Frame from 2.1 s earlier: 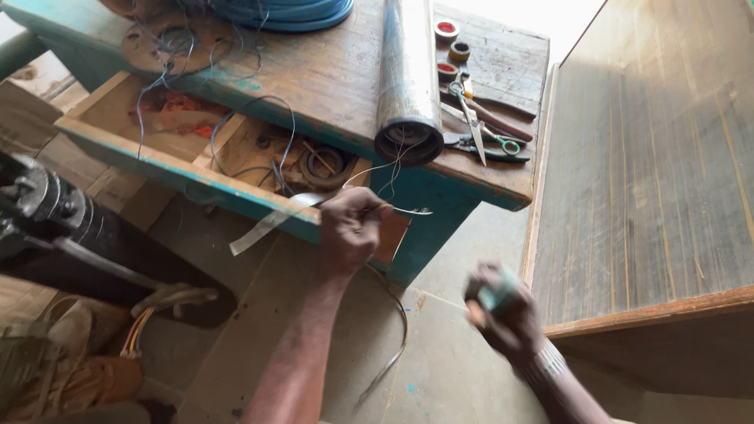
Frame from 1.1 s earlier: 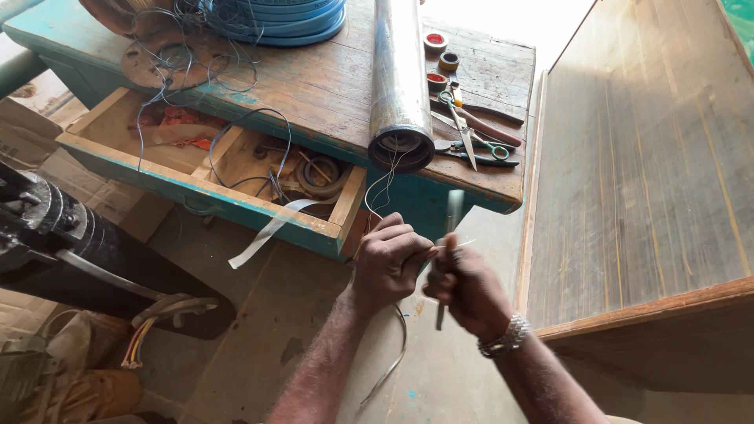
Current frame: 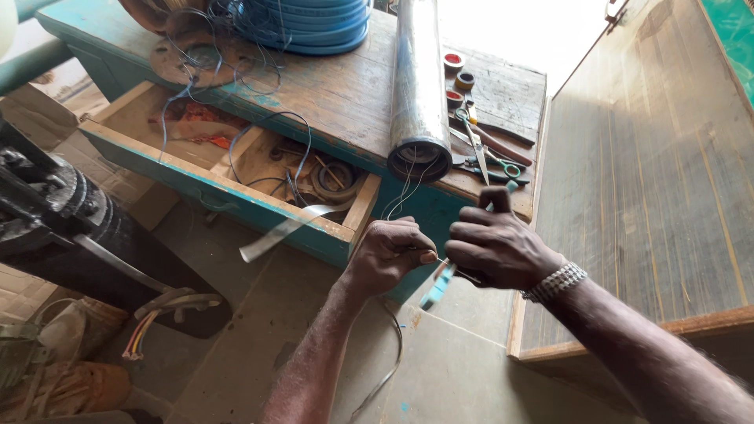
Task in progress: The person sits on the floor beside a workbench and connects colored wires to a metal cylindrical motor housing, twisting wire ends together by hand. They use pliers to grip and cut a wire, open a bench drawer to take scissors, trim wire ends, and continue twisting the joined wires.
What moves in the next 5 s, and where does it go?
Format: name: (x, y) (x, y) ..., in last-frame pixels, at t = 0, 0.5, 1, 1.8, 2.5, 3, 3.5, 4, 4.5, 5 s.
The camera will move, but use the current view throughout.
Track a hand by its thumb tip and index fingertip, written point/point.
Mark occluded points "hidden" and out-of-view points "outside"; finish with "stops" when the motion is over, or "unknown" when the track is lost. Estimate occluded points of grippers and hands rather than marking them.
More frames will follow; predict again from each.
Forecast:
large teal-handled scissors: (452, 269) (477, 256) (454, 265) (491, 257) (443, 258) (445, 256) (521, 245) (433, 269) (432, 269) (582, 239)
white motor lead wire: (390, 216) (387, 225) (388, 229) (379, 220) (388, 233) (403, 232) (396, 219) (407, 229) (416, 229) (394, 223)
left hand: (431, 255)/(430, 252) (444, 248)/(439, 248) (438, 262)/(443, 254) (426, 237)/(423, 239) (439, 255)/(438, 253) (446, 263)/(446, 261) (432, 246)/(432, 250) (433, 260)/(436, 264) (430, 260)/(432, 263) (409, 242)/(412, 248)
right hand: (461, 266)/(468, 257) (462, 280)/(467, 269) (462, 247)/(450, 272) (503, 256)/(475, 242) (448, 264)/(449, 253) (453, 266)/(455, 260) (525, 255)/(531, 222) (442, 279)/(448, 260) (441, 275)/(445, 260) (579, 217)/(577, 208)

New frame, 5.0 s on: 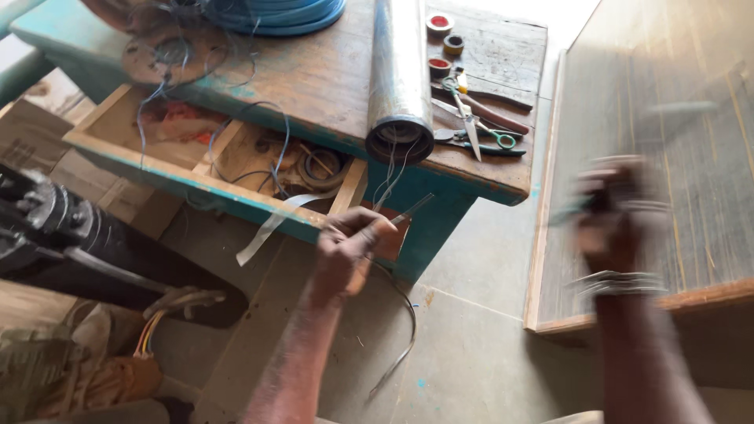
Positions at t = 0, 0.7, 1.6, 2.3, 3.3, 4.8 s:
large teal-handled scissors: (586, 206) (474, 225) (483, 231) (489, 234) (457, 246) (407, 246)
white motor lead wire: (381, 205) (387, 211) (399, 212) (400, 214) (390, 215) (358, 190)
left hand: (397, 224)/(402, 229) (432, 236)/(433, 236) (427, 243)/(432, 245) (428, 250)/(431, 258) (421, 276)/(415, 277) (348, 211)/(350, 204)
right hand: (581, 182)/(579, 172) (467, 227)/(456, 220) (460, 240)/(452, 234) (451, 256)/(444, 250) (442, 283)/(432, 284) (424, 282)/(414, 247)

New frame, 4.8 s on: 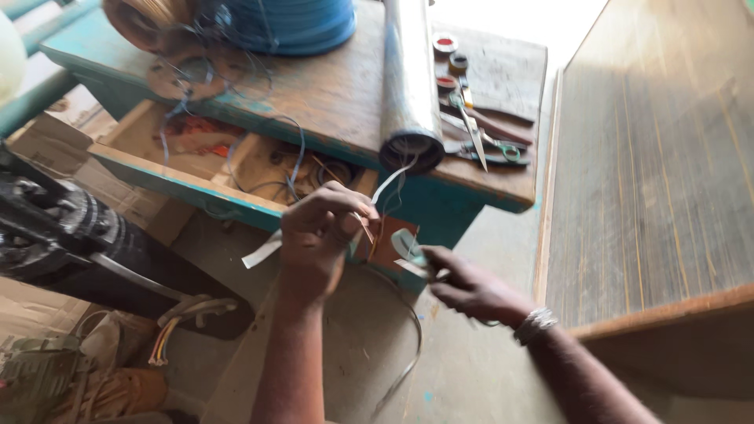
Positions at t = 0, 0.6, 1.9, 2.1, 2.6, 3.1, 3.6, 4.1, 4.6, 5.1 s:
large teal-handled scissors: (416, 256) (330, 191) (297, 194) stops
white motor lead wire: (376, 198) (426, 209) (408, 209) (413, 204) (417, 220) (375, 210) (359, 230) (356, 243) stops
dark cable with colored wires: (419, 339) (419, 339) (402, 360) (412, 354) (436, 342) (480, 337) (461, 290) (464, 312) (456, 311) (462, 317)
left hand: (366, 218)/(368, 212) (433, 253)/(449, 238) (422, 255)/(424, 241) (455, 273)/(458, 258) (466, 258)/(465, 251) (434, 235)/(437, 227) (440, 248)/(446, 240) (451, 244)/(453, 235) (454, 245)/(450, 241) (458, 250)/(458, 239)
right hand: (433, 290)/(423, 256) (353, 223)/(346, 190) (355, 244)/(349, 238) (354, 273)/(347, 265) (443, 325)/(431, 317) (476, 245)/(468, 242) (479, 244)/(469, 236) (472, 252)/(463, 239) (472, 249)/(461, 245) (474, 252)/(467, 247)

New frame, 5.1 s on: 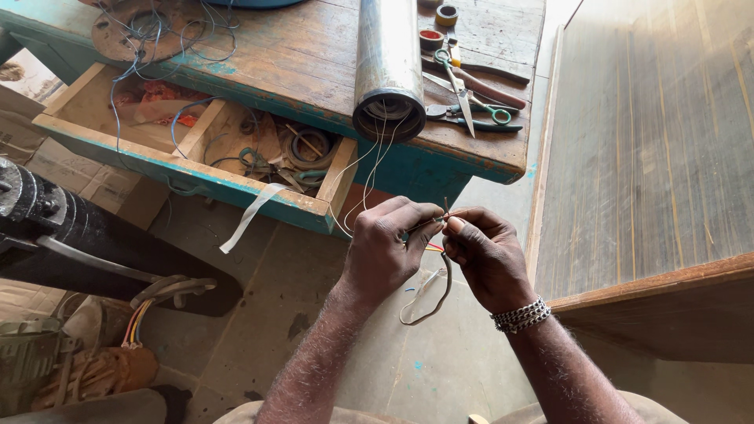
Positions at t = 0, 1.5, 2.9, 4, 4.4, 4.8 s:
left hand: (439, 222)/(439, 211) (431, 226)/(435, 210) (439, 229)/(439, 221) (435, 222)/(437, 225) (439, 228)/(440, 219) (434, 219)/(434, 227)

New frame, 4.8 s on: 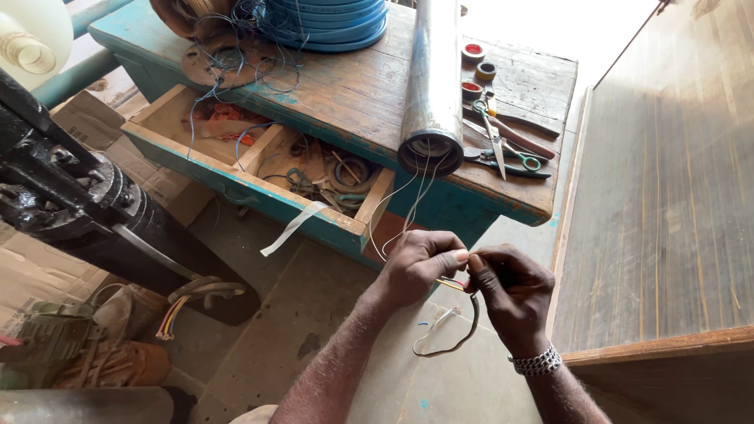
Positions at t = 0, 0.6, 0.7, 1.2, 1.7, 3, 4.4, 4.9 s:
right hand: (473, 262)/(471, 259) (480, 258)/(476, 258) (480, 257)/(475, 257) (484, 257)/(479, 256) (471, 261)/(470, 258) (482, 257)/(478, 257) (492, 254)/(481, 247) (488, 260)/(476, 261)

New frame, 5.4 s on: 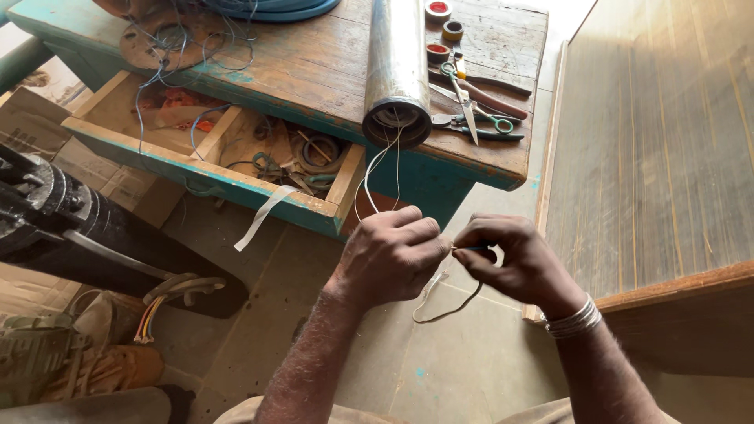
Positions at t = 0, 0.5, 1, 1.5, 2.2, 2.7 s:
dark cable with colored wires: (469, 299) (473, 314) (463, 299) (467, 313) (466, 304) (462, 309)
right hand: (456, 257)/(457, 256) (450, 242)/(456, 237) (451, 244)/(451, 236) (462, 261)/(458, 266) (458, 248)/(461, 240) (480, 244)/(466, 248)

